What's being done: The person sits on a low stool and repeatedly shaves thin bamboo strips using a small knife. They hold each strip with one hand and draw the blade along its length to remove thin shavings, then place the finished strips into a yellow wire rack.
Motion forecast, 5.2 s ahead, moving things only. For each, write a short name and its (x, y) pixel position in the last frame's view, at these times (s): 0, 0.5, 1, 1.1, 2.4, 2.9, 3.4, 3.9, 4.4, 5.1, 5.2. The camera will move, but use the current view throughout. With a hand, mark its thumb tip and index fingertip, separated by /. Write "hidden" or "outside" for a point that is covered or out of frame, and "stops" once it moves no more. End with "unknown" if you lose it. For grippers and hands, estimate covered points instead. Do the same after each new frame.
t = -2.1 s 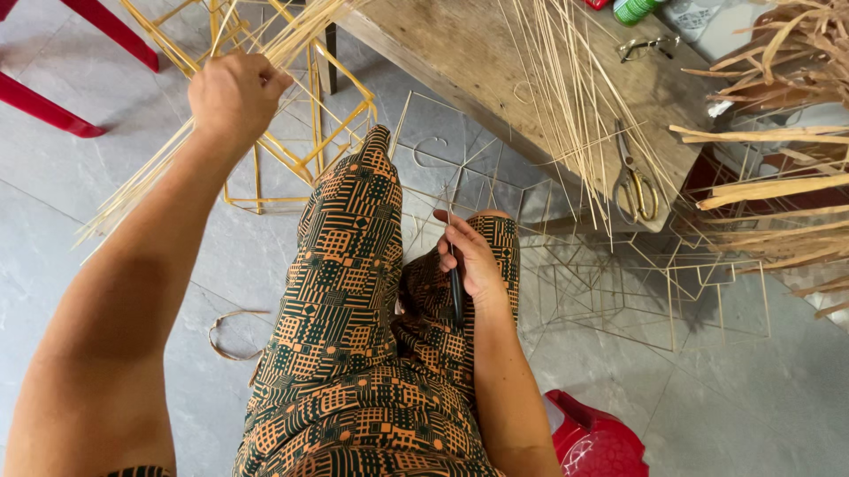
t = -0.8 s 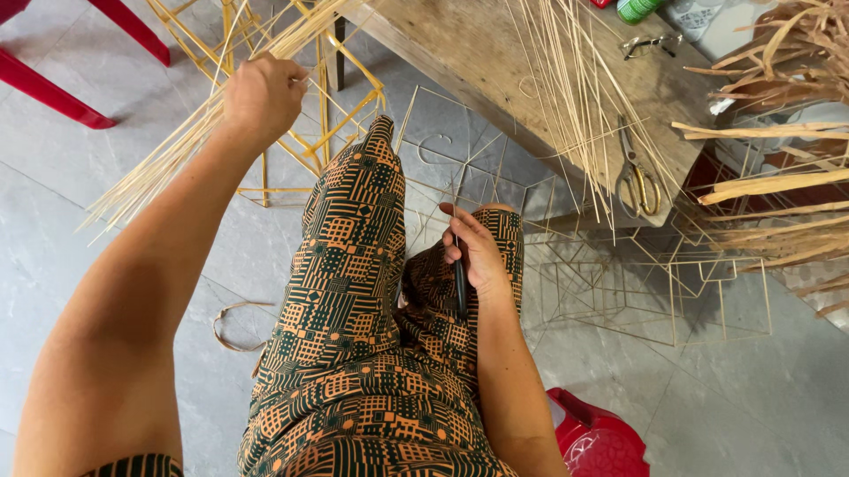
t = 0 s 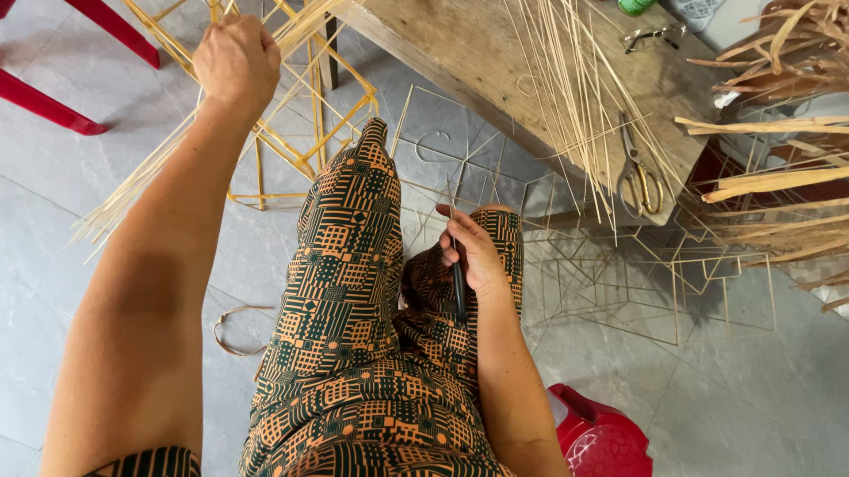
small black-handled knife: (456, 254) (456, 254) (456, 253) (457, 252) (458, 250) (456, 247) (456, 247) (461, 255) (511, 275) (519, 274) (528, 274)
thin bamboo strip: hidden hidden hidden hidden hidden hidden hidden hidden (486, 244) (509, 251) (506, 252)
left hand: (263, 50)/(263, 48) (275, 41)/(263, 36) (272, 26)/(269, 25) (285, 36)/(274, 28) outside (301, 38)/(298, 36) (261, 24)/(260, 27) (169, 97)/(164, 83) (367, 310)/(374, 298) (434, 280)/(445, 271) (425, 283)/(436, 274)
right hand: (451, 223)/(440, 209) (451, 223)/(440, 209) (452, 223)/(441, 209) (453, 223)/(442, 209) (453, 221)/(443, 208) (453, 220)/(443, 207) (453, 220)/(443, 206) (458, 222)/(449, 215) (516, 266)/(512, 212) (523, 266)/(507, 237) (530, 265)/(514, 238)

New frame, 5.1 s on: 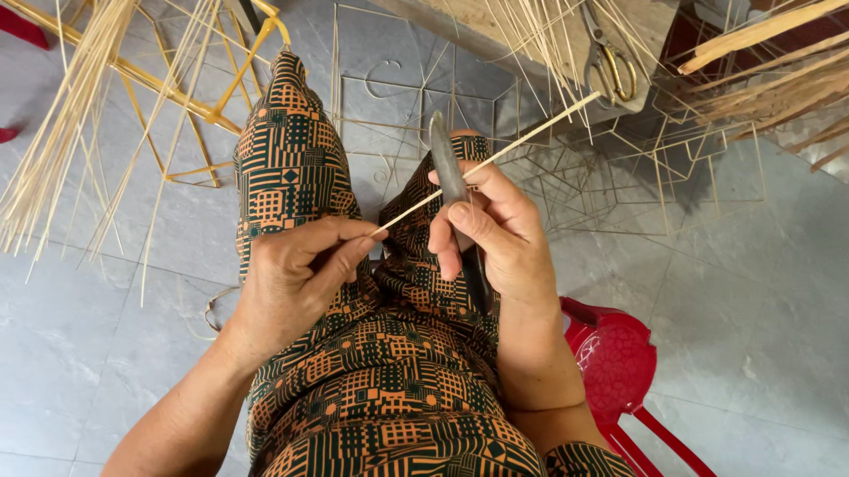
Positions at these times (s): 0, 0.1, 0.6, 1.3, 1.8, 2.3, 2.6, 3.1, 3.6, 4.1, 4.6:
small black-handled knife: (458, 215) (468, 212) (507, 190) (468, 237) (437, 226) (544, 178) (510, 184) (561, 175) (452, 213) (430, 212) (453, 206)
thin bamboo strip: (444, 191) (444, 193) (426, 211) (414, 173) (415, 155) (402, 168) (409, 183) (393, 170) (402, 161) (411, 184) (407, 204)
left hand: (368, 242)/(379, 229) (361, 247)/(372, 234) (344, 256)/(352, 243) (336, 243)/(343, 232) (341, 229)/(349, 221) (330, 242)/(339, 231) (336, 244)/(344, 235) (322, 243)/(331, 232) (346, 217)/(357, 208) (361, 224)/(369, 211) (350, 244)/(358, 231)
right hand: (459, 204)/(438, 175) (466, 202)/(446, 175) (515, 183)/(495, 159) (468, 233)/(470, 150) (431, 225)/(468, 142) (545, 156)/(579, 108) (510, 168)/(555, 91) (582, 128)/(605, 84) (447, 197)/(442, 145) (423, 208)/(411, 166) (455, 198)/(436, 169)

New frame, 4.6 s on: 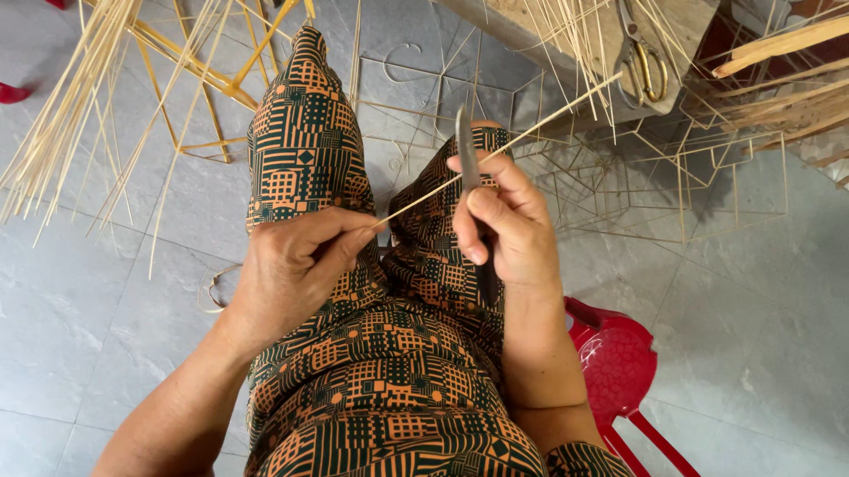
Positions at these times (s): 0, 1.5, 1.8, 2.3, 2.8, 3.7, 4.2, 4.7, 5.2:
small black-handled knife: (474, 201) (453, 202) (489, 182) (521, 174) (589, 164) (443, 194) (539, 156) (526, 192) (484, 166)
thin bamboo strip: (427, 196) (423, 187) (421, 193) (418, 201) (360, 153) (457, 148) (420, 177) (342, 168) (392, 169)
left hand: (366, 233)/(375, 220) (360, 233)/(376, 224) (348, 243)/(361, 235) (337, 251)/(351, 239) (302, 225)/(317, 213) (339, 223)/(349, 215) (302, 237)/(314, 229) (301, 237)/(315, 233) (286, 240)/(297, 235)
right hand: (476, 192)/(458, 162) (451, 190)/(430, 164) (490, 171)/(471, 144) (526, 158)/(508, 130) (606, 130)/(615, 86) (438, 181)/(420, 153) (550, 131)/(541, 109) (528, 163)/(524, 125) (486, 135)/(472, 103)

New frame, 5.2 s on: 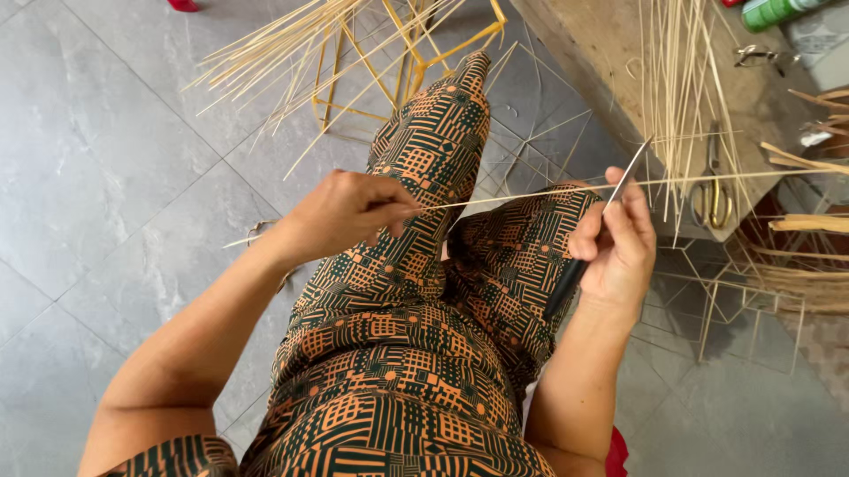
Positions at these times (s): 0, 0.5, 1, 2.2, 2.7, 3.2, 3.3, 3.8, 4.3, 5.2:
small black-handled knife: (598, 228) (567, 189) (547, 174) (529, 158) (529, 158) (529, 165) (529, 166) (529, 168) (548, 169) (647, 207)
thin bamboo strip: (531, 195) (530, 152) hidden hidden hidden hidden hidden hidden hidden hidden
thin bamboo strip: hidden hidden hidden hidden hidden hidden hidden (410, 13) (514, 127) (496, 184)
left hand: (409, 211)/(414, 211) (421, 203)/(435, 188) outside (449, 8)/outside outside outside outside (392, 20)/(390, 22) (403, 185)/(416, 190) (418, 199)/(433, 187)
right hand: (616, 204)/(615, 172) (582, 158)/(579, 125) (557, 144)/(549, 124) (532, 124)/(520, 109) (534, 124)/(521, 109) (536, 126)/(524, 113) (535, 127)/(524, 114) (539, 132)/(527, 120) (559, 151)/(550, 110) (662, 191)/(661, 152)

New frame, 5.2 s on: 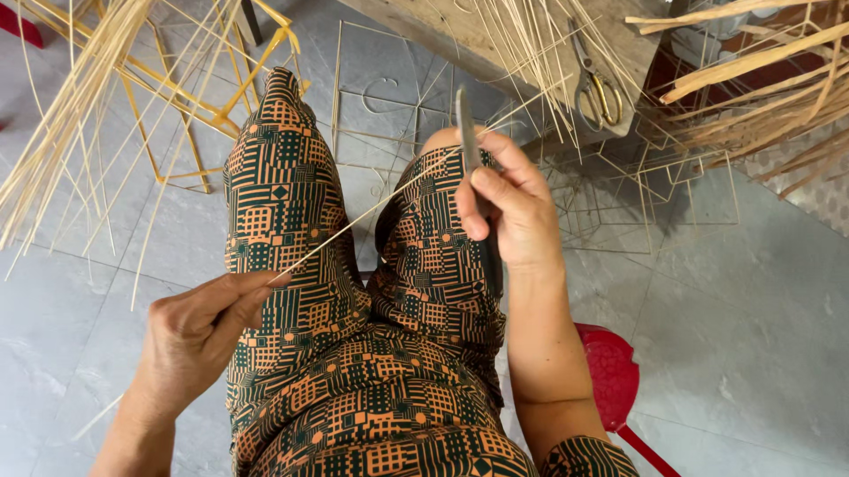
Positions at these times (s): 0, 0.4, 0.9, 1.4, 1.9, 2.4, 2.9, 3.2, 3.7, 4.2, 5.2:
small black-handled knife: (478, 192) (585, 186) (451, 211) (593, 175) (451, 202) (559, 175) (408, 225) (420, 213) (385, 231) (419, 205) (437, 200)
thin bamboo strip: (338, 233) (262, 266) (270, 254) (291, 233) (319, 243) (312, 250) (342, 227) (329, 214) (324, 230) (318, 240) (311, 237)
left hand: (265, 291)/(275, 271) (222, 299)/(235, 280) (235, 284)/(244, 263) (234, 291)/(249, 269) (269, 294)/(282, 271) (249, 298)/(268, 284) (302, 266)/(316, 254) (286, 252)/(286, 233) (304, 261)/(312, 247) (292, 268)/(302, 256) (289, 261)/(295, 247)
right hand: (480, 174)/(465, 134) (613, 138)/(622, 104) (448, 213)/(460, 115) (609, 133)/(644, 86) (453, 188)/(443, 133) (583, 129)/(594, 83) (407, 220)/(385, 175) (414, 202)/(397, 161) (382, 225)/(356, 192) (417, 188)/(398, 147) (432, 184)/(419, 135)

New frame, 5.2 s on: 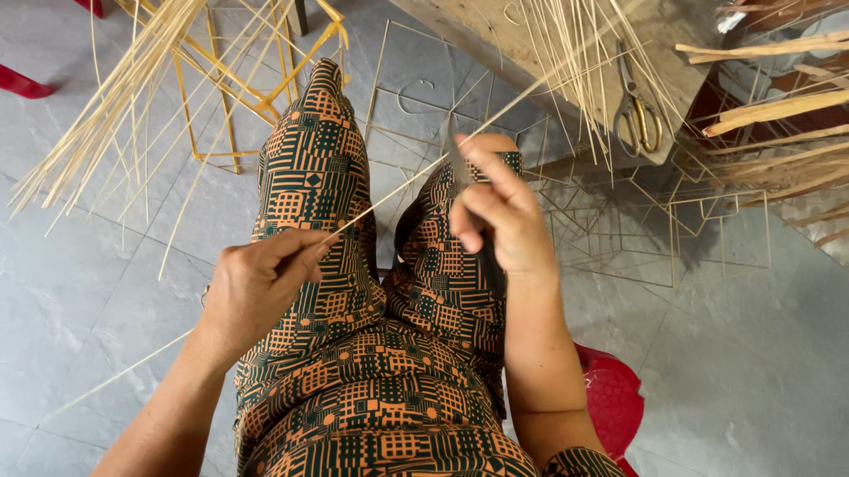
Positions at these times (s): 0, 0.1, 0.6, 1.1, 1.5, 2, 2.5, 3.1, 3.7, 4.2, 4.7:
small black-handled knife: (472, 205) (440, 220) (436, 215) (509, 212) (477, 209) (480, 187) (407, 227) (462, 201) (520, 194) (464, 199) (410, 242)
thin bamboo strip: (345, 227) (348, 218) (401, 180) (365, 197) (447, 181) (445, 165) (425, 165) (416, 179) (423, 172) (421, 174) (424, 150)
left hand: (321, 248)/(327, 235) (324, 240)/(328, 228) (330, 234)/(335, 224) (326, 231)/(332, 219) (349, 240)/(359, 230) (345, 237)/(355, 227) (368, 222)/(374, 220) (352, 240)/(364, 237) (349, 239)/(363, 238) (349, 243)/(364, 241) (351, 233)/(364, 228)
right hand: (471, 189)/(462, 139) (435, 208)/(421, 161) (430, 195)/(413, 163) (510, 192)/(510, 140) (475, 192)/(468, 155) (479, 167)/(469, 136) (408, 223)/(394, 181) (460, 190)/(493, 120) (528, 175)/(563, 118) (475, 182)/(488, 131) (412, 243)/(404, 186)

